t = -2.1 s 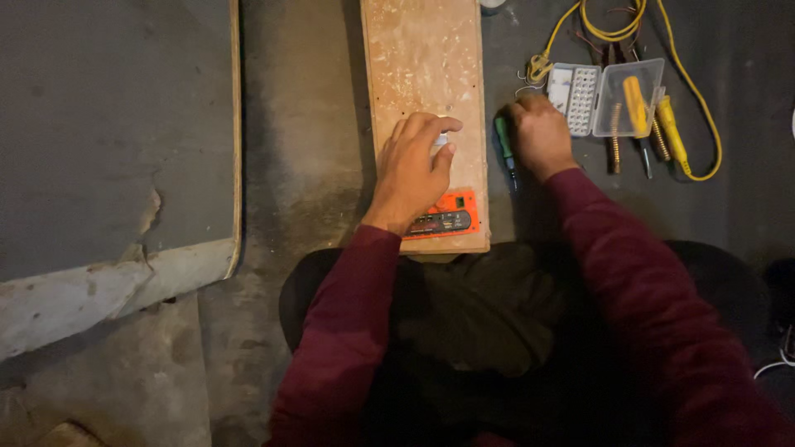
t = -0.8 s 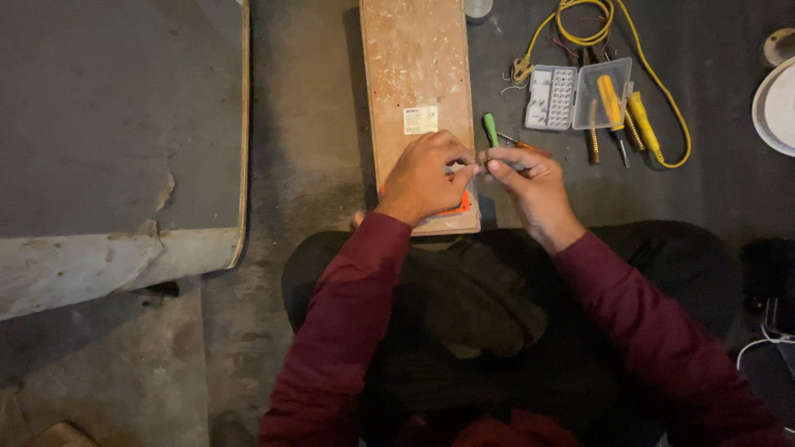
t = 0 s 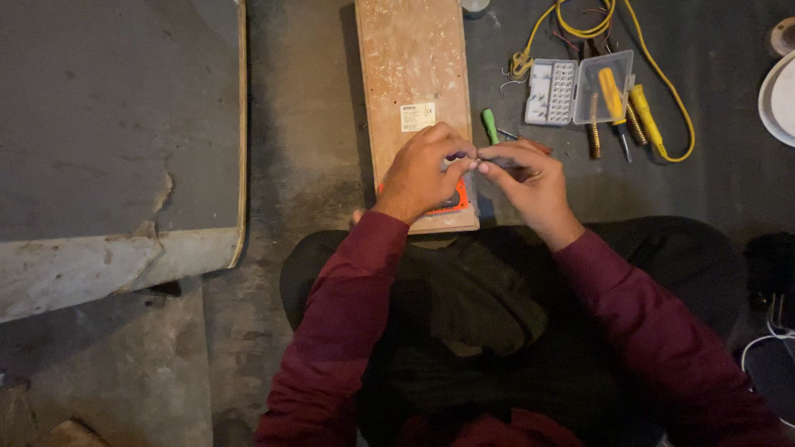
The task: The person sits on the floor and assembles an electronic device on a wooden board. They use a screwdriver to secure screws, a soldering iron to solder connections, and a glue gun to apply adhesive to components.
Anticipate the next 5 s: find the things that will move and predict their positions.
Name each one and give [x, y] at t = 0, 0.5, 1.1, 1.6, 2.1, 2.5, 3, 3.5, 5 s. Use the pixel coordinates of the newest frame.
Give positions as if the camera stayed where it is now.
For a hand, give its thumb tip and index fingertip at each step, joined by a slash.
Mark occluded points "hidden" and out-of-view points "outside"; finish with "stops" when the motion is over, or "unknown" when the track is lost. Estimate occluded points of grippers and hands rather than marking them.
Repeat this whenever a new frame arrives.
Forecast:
small metal screw: [477, 160] [476, 160] [473, 193] [471, 198] stops
left hand: [472, 165]/[472, 155] [471, 164]/[469, 153] [452, 214]/[460, 171] [447, 213]/[458, 169] [441, 210]/[459, 170] [428, 213]/[449, 177] [439, 209]/[453, 175] [436, 183]/[446, 159] [429, 217]/[455, 172]
right hand: [485, 168]/[484, 153] [483, 168]/[481, 157] [481, 195]/[474, 187] [478, 201]/[472, 192] stops

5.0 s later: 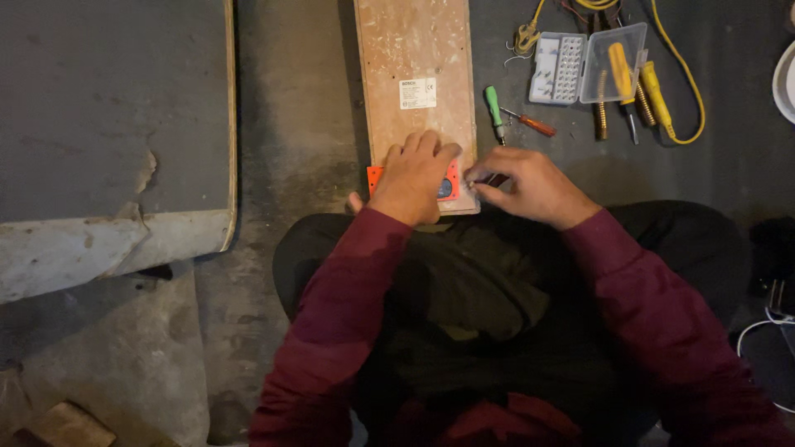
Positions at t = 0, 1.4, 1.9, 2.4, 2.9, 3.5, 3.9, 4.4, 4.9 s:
orange audio player module: [412, 181] [418, 184] [418, 183] [422, 184] stops
left hand: [427, 200]/[455, 153] [434, 198]/[451, 160] [430, 201]/[449, 159] [435, 200]/[452, 161] [440, 209]/[457, 161] [442, 203]/[463, 165] [440, 207]/[461, 164] [455, 206]/[464, 166] [442, 203]/[462, 162]
right hand: [477, 190]/[471, 179] [480, 186]/[473, 175] [480, 183]/[472, 172] [487, 177]/[477, 170] [480, 179]/[473, 169] [482, 188]/[467, 175] [480, 181]/[473, 170] [480, 184]/[474, 168] [487, 169]/[480, 163]

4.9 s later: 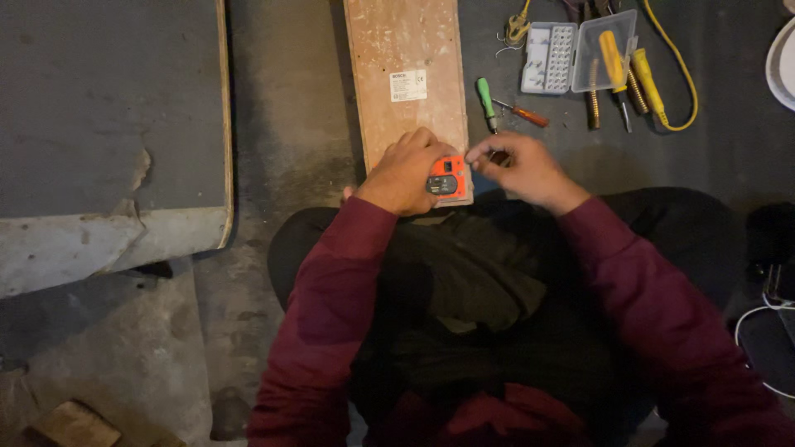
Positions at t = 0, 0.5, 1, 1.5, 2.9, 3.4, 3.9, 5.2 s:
orange audio player module: [420, 179] [420, 180] [423, 174] [420, 170] [426, 157] [404, 145] [417, 152] [417, 146]
left hand: [435, 198]/[453, 157] [434, 195]/[457, 159] [440, 197]/[457, 142] [437, 193]/[449, 143] [442, 178]/[464, 128] [421, 165]/[434, 117] [432, 177]/[447, 128] [413, 162]/[412, 125]
right hand: [478, 164]/[472, 158] [469, 167]/[468, 165] [475, 158]/[466, 154] [466, 172]/[463, 161] [472, 153]/[481, 146] [482, 176]/[482, 166] [474, 177]/[477, 167] [467, 179]/[468, 165]

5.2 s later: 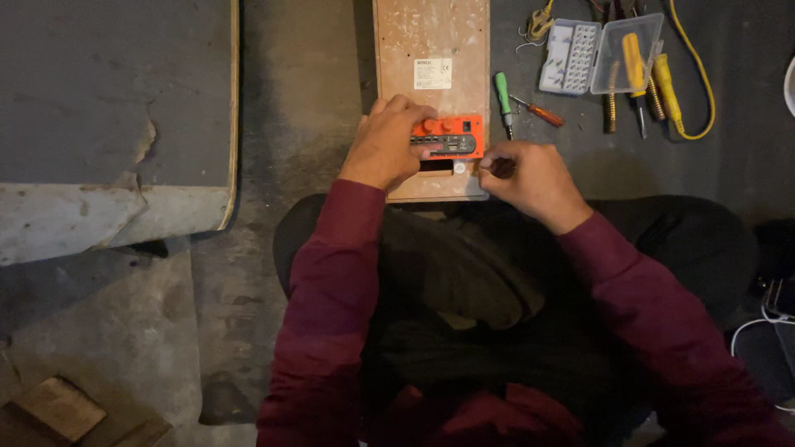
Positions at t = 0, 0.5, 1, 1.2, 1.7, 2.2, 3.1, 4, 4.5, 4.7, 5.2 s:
orange audio player module: [435, 138] [435, 138] [432, 118] [437, 113] [429, 111] stops
green-handled screwdriver: [504, 103] [504, 103] [504, 103] [504, 103] [504, 103] [504, 103] [504, 103] [499, 109] [541, 97] [555, 92] [563, 95]
left hand: [430, 155]/[433, 116] [430, 153]/[432, 113] [441, 145]/[459, 99] [447, 139]/[467, 89] [456, 182]/[464, 165] [462, 180]/[472, 166] [470, 174]/[476, 169] [479, 174]/[483, 165] stops
right hand: [485, 175]/[487, 162] [486, 172]/[485, 167] [486, 174]/[485, 165] [482, 172]/[484, 160] [486, 180]/[480, 166] [492, 176]/[484, 163] [498, 171]/[508, 146] [502, 130]/[511, 119] [519, 138]/[534, 107] [529, 127]/[540, 105] [549, 104]/[546, 92]

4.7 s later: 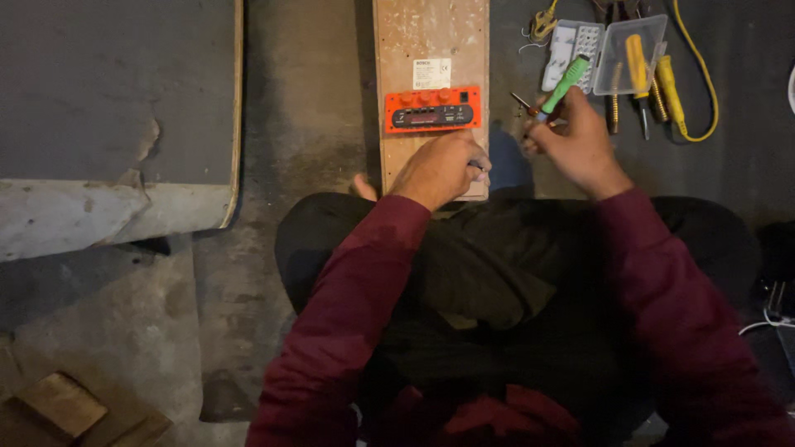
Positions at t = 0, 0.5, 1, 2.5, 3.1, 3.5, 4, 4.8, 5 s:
green-handled screwdriver: [558, 93] [565, 96] [558, 120] [560, 113] stops
red-handled screwdriver: [535, 112] [535, 112] [535, 112] [514, 151] [505, 157] [501, 159] [494, 163] [489, 162] [498, 166]
left hand: [479, 176]/[484, 168] [482, 177]/[483, 167] [482, 176]/[484, 168] [478, 178]/[484, 165] [468, 175]/[484, 165] [466, 176]/[487, 164] [461, 178]/[480, 159] [466, 176]/[483, 160] [468, 175]/[488, 159]
right hand: [531, 127]/[543, 106] [551, 104]/[548, 93] [554, 128]/[572, 126] [520, 161]/[519, 123] [511, 168]/[505, 135] [510, 168]/[499, 136] [499, 174]/[491, 147] [498, 177]/[501, 155] [493, 174]/[497, 147]

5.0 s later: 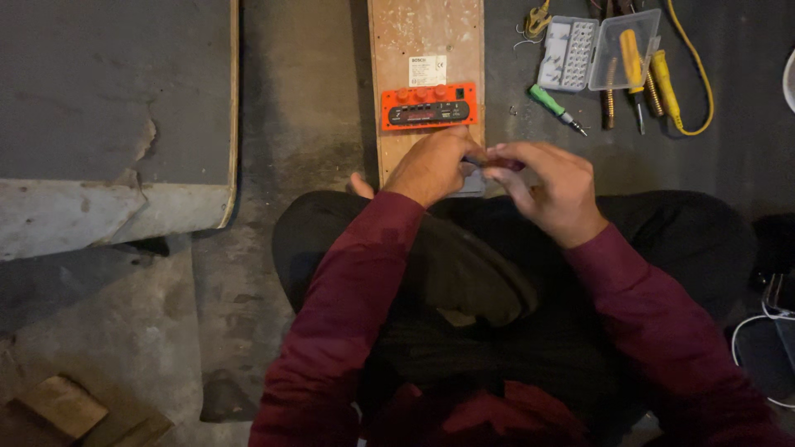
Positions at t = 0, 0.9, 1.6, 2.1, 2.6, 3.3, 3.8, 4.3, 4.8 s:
left hand: [463, 172]/[483, 156] [484, 177]/[490, 162] [466, 166]/[488, 152] [464, 174]/[480, 157] [467, 172]/[478, 158] [459, 170]/[483, 156] [469, 167]/[484, 157] stops
right hand: [488, 170]/[492, 144] [499, 168]/[500, 152] [498, 165]/[505, 154] [491, 171]/[506, 150] [490, 168]/[505, 151] [495, 169]/[511, 154] [500, 167]/[509, 150] [502, 159]/[513, 145] [494, 162]/[514, 147]

